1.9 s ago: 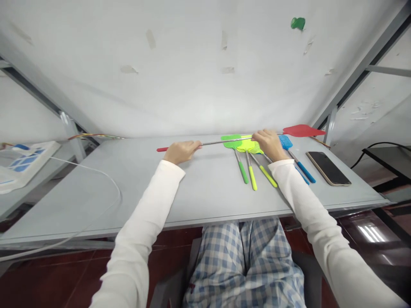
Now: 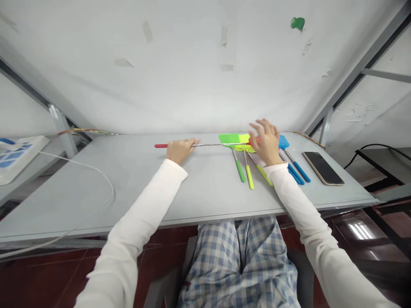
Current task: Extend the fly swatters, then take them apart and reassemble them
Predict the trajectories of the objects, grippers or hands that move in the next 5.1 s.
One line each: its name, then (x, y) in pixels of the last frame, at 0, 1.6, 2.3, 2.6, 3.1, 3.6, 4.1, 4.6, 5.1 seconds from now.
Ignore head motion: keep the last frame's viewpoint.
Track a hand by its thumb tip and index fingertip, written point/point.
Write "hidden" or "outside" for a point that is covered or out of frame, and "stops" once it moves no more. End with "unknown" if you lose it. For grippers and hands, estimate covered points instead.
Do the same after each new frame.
red fly swatter: (212, 145) (213, 152) (226, 149) (223, 151) (210, 151) (156, 156) (127, 158) stops
green fly swatter: (234, 155) (234, 155) (234, 155) (238, 150) (223, 149) (168, 151) (140, 156) (137, 159) (137, 159)
neon yellow fly swatter: (245, 158) (245, 158) (245, 158) (247, 158) (232, 159) (170, 161) (145, 162) stops
neon yellow fly swatter: (253, 159) (253, 159) (253, 159) (253, 159) (235, 159) (174, 160) (150, 161) stops
neon yellow fly swatter: hidden hidden (264, 160) (259, 162) (237, 160) (178, 162) (156, 163) stops
blue fly swatter: hidden hidden hidden hidden hidden (181, 161) (161, 161) stops
blue fly swatter: hidden hidden hidden hidden hidden (183, 159) (164, 159) stops
blue swatter head: hidden hidden hidden hidden hidden hidden (184, 141) (194, 142) (244, 153)
telescopic metal rod: hidden hidden hidden hidden hidden hidden (175, 158) (202, 157) (228, 156)
blue handle grip: hidden hidden hidden hidden hidden hidden (171, 176) (185, 167) (199, 159)
left hand: (199, 142)/(193, 148) (218, 157)/(216, 151) (231, 166)/(230, 152) (243, 163)/(243, 153) (227, 165)/(229, 158) (173, 168)/(173, 158) (161, 167)/(160, 159) (191, 160)/(189, 157) (224, 157)/(226, 153)
right hand: (249, 134)/(249, 127) (264, 135)/(260, 137) (276, 159)/(283, 156) (263, 159)/(273, 157) (238, 161)/(246, 159) (180, 165)/(182, 161) (198, 166)/(194, 163) (247, 147)/(242, 146) (239, 159)/(239, 151)

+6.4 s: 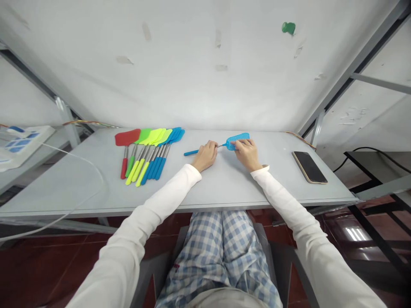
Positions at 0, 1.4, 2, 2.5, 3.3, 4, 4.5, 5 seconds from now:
blue swatter head: (238, 141) (233, 147) (232, 142) (239, 143) (237, 138) (245, 131) (248, 142) (258, 144)
telescopic metal rod: (215, 147) (211, 146) (211, 143) (216, 142) (216, 138) (216, 135) (218, 140) (217, 129)
blue handle grip: (191, 153) (188, 147) (189, 144) (193, 143) (192, 138) (191, 138) (191, 139) (206, 157)
left hand: (217, 149)/(219, 147) (213, 150)/(223, 146) (216, 145)/(224, 143) (220, 145)/(226, 143) (217, 142)/(226, 141) (220, 138)/(229, 136) (219, 144)/(229, 143) (222, 120)/(227, 123)
right hand: (237, 147)/(229, 147) (239, 146)/(236, 139) (246, 140)/(245, 145) (248, 134)/(244, 135) (249, 137)/(247, 135) (260, 133)/(253, 132) (256, 139)/(254, 138) (259, 142)/(261, 136)

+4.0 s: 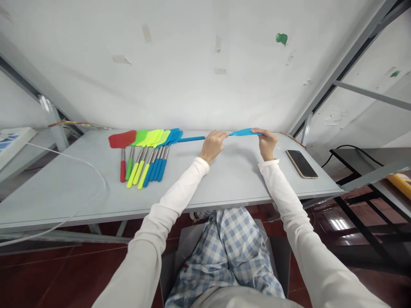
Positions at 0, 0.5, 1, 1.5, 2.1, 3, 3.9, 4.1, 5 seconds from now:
blue swatter head: (247, 132) (251, 142) (256, 144) (250, 141) (254, 137) stops
telescopic metal rod: (216, 136) (220, 140) (222, 128) (218, 148) (214, 150) (250, 140) (252, 140) (253, 139) (234, 153)
blue handle grip: (192, 139) (194, 139) (211, 155) (217, 167) (218, 170) (234, 149) (237, 151) (239, 153) (215, 156)
left hand: (220, 139)/(228, 137) (220, 144)/(228, 143) (225, 121)/(229, 124) (219, 141)/(220, 136) (208, 138)/(212, 135) (230, 155)/(232, 154) (235, 157)/(232, 160) (237, 156)/(233, 163) (219, 159)/(223, 157)
right hand: (258, 134)/(252, 133) (256, 139)/(253, 138) (256, 142)/(258, 136) (246, 145)/(246, 141) (217, 157)/(217, 159) (260, 129)/(251, 140) (264, 128)/(254, 141) (265, 123)/(255, 138) (230, 147)/(227, 143)

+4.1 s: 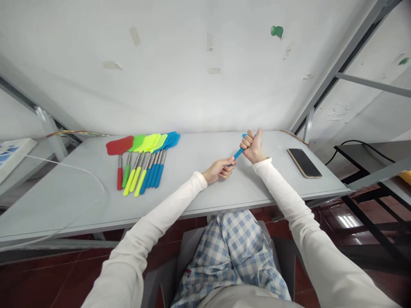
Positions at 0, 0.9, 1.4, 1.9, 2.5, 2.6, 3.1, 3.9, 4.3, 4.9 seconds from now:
blue fly swatter: (156, 158) (156, 158) (156, 158) (156, 158) (165, 158) (172, 158) stops
telescopic metal rod: (250, 140) (232, 155) (235, 161) (235, 161) (231, 156) (231, 156) (233, 160) stops
blue handle grip: (236, 156) (211, 160) (226, 162) (267, 154) (272, 159) stops
blue swatter head: (172, 139) (172, 139) (172, 139) (172, 139) (188, 144) (197, 145) (232, 133) (266, 120) (252, 121) (275, 117)
telescopic metal rod: (164, 157) (164, 157) (164, 157) (164, 157) (183, 161) (191, 162) (215, 155) (237, 149) (227, 168) (206, 167)
blue handle grip: (159, 176) (159, 176) (159, 176) (159, 176) (178, 185) (182, 186) hidden hidden (210, 209) (202, 220)
blue swatter head: hidden hidden hidden hidden (179, 141) (186, 142) (193, 144) stops
left hand: (235, 158)/(231, 165) (217, 162)/(221, 159) (229, 169)/(220, 153) (165, 169)/(159, 164) (184, 168)/(180, 166) (191, 171)/(188, 169) (215, 163)/(217, 154) (235, 157)/(230, 166) (246, 141)/(241, 151) (213, 144)/(211, 150)
right hand: (263, 122)/(254, 139) (229, 148)/(226, 144) (223, 151)/(223, 154) (261, 152)/(266, 149) (233, 158)/(232, 155) (231, 154)/(231, 154) (231, 135)/(228, 145) (273, 123)/(258, 137) (262, 119)/(257, 138) (283, 116)/(282, 123)

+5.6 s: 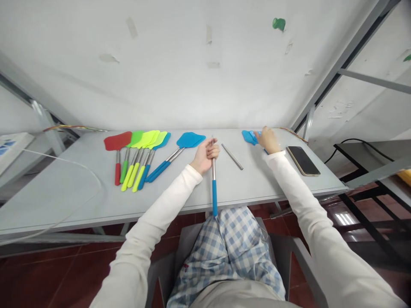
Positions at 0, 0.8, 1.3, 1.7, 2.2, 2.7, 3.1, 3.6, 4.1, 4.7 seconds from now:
telescopic metal rod: (213, 160) (238, 134) (233, 146) (234, 151) (250, 142) (242, 148) (231, 157) (227, 162) stops
blue handle grip: (215, 198) (221, 160) (218, 161) (223, 161) (202, 161) (201, 161) (201, 157) (215, 151) (262, 155) (267, 159)
blue swatter head: (192, 139) (192, 139) (192, 139) (192, 139) (192, 139) (192, 139) (192, 139) (192, 139) (192, 139) (241, 133)
telescopic metal rod: (175, 156) (175, 156) (175, 156) (175, 156) (175, 156) (175, 156) (175, 156) (175, 156) (176, 156) (220, 154)
blue handle grip: (159, 172) (159, 172) (159, 172) (159, 172) (159, 172) (159, 172) (159, 172) (159, 172) (165, 165) (205, 166)
left hand: (213, 139)/(214, 140) (225, 168)/(224, 170) (220, 165)/(221, 169) (224, 167)/(218, 168) (206, 160)/(204, 169) (204, 160)/(210, 162) (206, 162)/(205, 153) (219, 160)/(212, 150) (170, 163)/(167, 161) (207, 167)/(208, 163)
right hand: (254, 133)/(260, 133) (246, 124)/(239, 133) (243, 134)/(239, 133) (241, 134)/(239, 147) (264, 116)/(260, 133) (233, 135)/(236, 137) (229, 154)/(226, 146) (214, 148)/(217, 151) (262, 156)/(268, 150) (246, 138)/(241, 142)

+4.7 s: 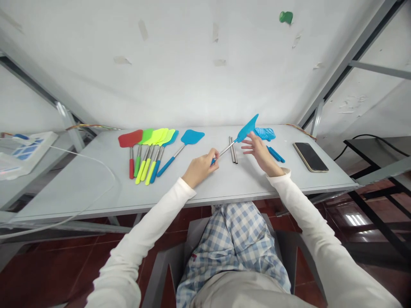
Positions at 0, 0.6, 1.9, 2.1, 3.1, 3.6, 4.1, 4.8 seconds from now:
blue swatter head: (247, 129) (247, 129) (282, 117) (273, 126) (271, 133) stops
telescopic metal rod: (227, 149) (225, 148) (210, 176) (218, 170) (235, 139) (253, 129) (251, 129) (249, 132)
blue handle grip: (213, 161) hidden (192, 232) (205, 224) (244, 181) (228, 156) (218, 150) (232, 149)
left hand: (214, 163)/(215, 159) (232, 144)/(230, 153) (227, 145)/(220, 156) (231, 137)/(225, 147) (228, 124)/(230, 121) (230, 163)/(231, 166) (220, 156)/(223, 157) (234, 156)/(235, 159)
right hand: (252, 134)/(247, 138) (250, 129)/(245, 130) (293, 111)/(294, 116) (274, 120)/(280, 121) (228, 143)/(231, 154) (268, 110)/(256, 119) (276, 111)/(267, 118) (263, 114)/(260, 123)

